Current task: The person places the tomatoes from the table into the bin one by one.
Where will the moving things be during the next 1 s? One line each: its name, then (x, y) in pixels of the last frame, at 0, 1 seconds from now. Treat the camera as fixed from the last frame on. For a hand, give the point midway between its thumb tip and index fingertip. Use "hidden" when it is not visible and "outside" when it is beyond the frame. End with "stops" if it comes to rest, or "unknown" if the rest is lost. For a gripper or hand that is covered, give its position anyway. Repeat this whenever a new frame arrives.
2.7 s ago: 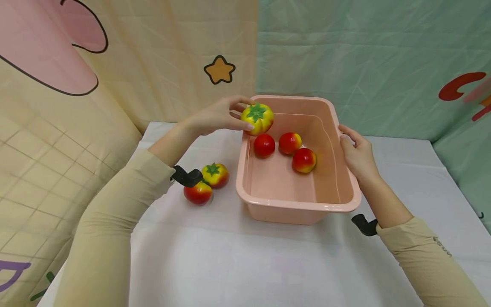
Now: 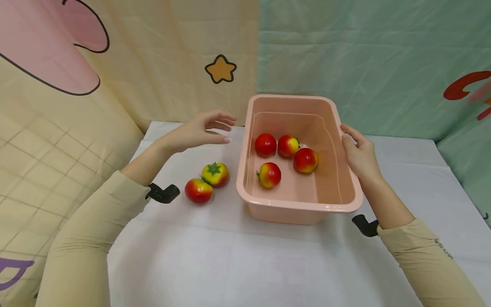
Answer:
left hand: (231, 131) (197, 176)

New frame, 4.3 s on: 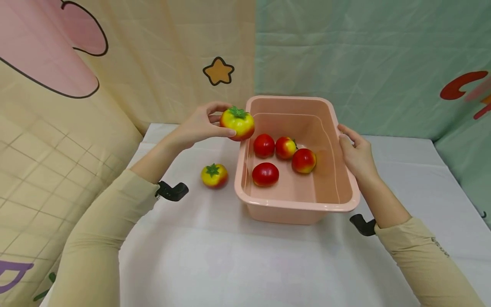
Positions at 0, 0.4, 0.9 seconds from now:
red and yellow tomato: (237, 124) (251, 122) (268, 125)
left hand: (232, 119) (245, 119) (265, 123)

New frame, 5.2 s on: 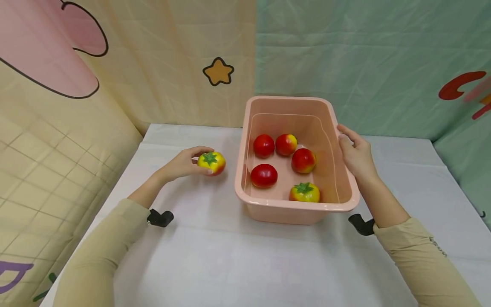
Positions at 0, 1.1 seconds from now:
red and yellow tomato: (212, 163) (213, 137)
left hand: (211, 161) (214, 133)

